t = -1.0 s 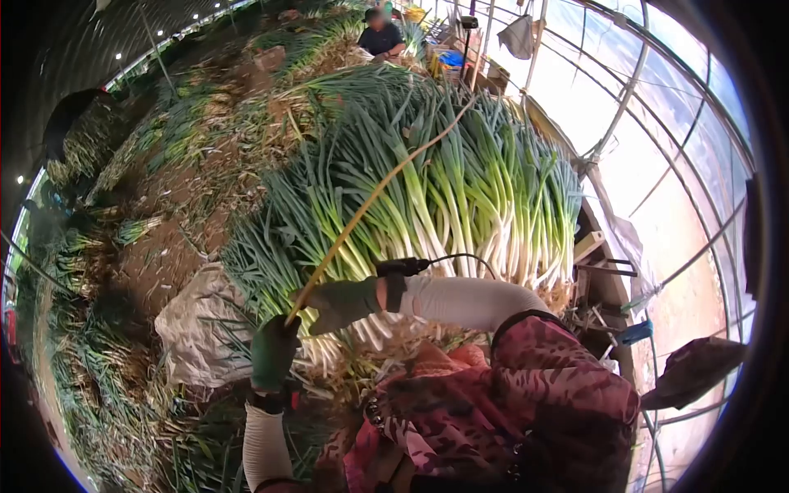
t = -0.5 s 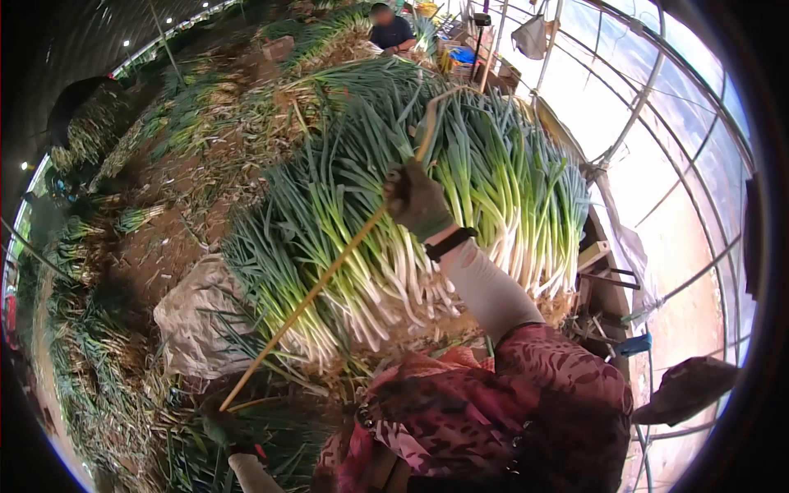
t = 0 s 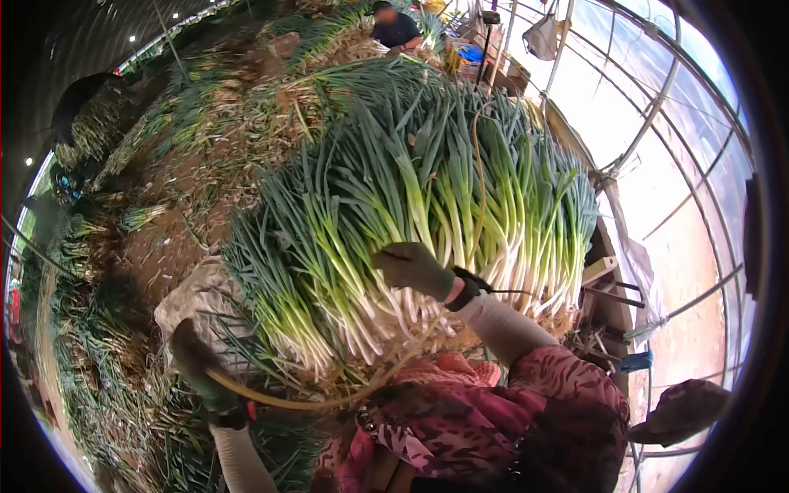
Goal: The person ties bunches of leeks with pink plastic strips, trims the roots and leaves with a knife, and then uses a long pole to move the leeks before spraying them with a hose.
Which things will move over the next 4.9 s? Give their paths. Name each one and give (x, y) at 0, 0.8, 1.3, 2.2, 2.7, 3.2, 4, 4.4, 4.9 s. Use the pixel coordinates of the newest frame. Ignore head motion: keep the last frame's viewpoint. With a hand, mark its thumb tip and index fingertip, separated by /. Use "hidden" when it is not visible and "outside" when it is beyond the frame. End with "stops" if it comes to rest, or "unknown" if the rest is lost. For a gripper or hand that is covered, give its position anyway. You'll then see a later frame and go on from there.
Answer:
yellow hose with metal spray nozzle: (318, 405) (290, 285) (253, 438) outside outside outside (225, 475) outside (219, 482)
left hand: (182, 347)/(184, 325) (312, 362)/(302, 342) (130, 437)/(126, 426) (99, 458)/(89, 449) (99, 469)/(88, 460) (102, 472)/(92, 459) (226, 487)/(228, 477) outside/(183, 488) outside
right hand: (382, 259)/(381, 268) (247, 267)/(235, 287) (322, 425)/(300, 419) outside outside (332, 459)/(337, 451) (169, 444)/(177, 448) (252, 492)/(240, 487) (333, 435)/(320, 426)

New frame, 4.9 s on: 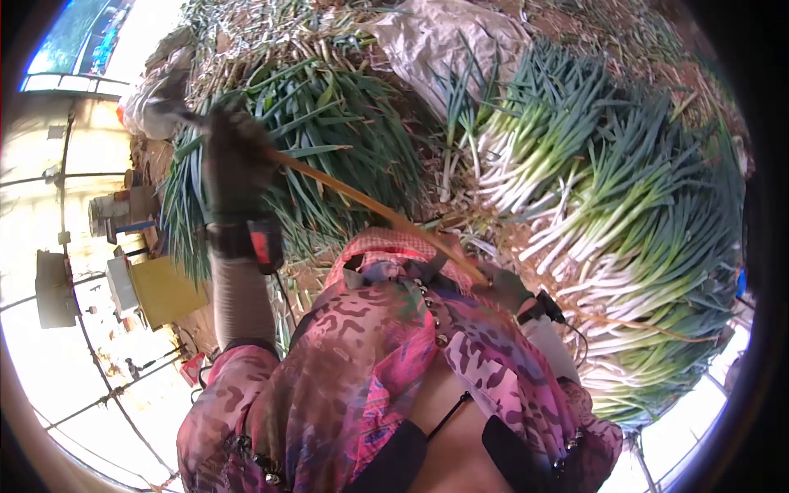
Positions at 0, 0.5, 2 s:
yellow hose with metal spray nozzle: (357, 197) (306, 127) (326, 81)
left hand: (218, 115)/(241, 121) (306, 110)/(318, 110) (195, 142)/(187, 142)
right hand: (478, 287)/(479, 265) (326, 94)/(330, 62) (311, 65)/(316, 71)

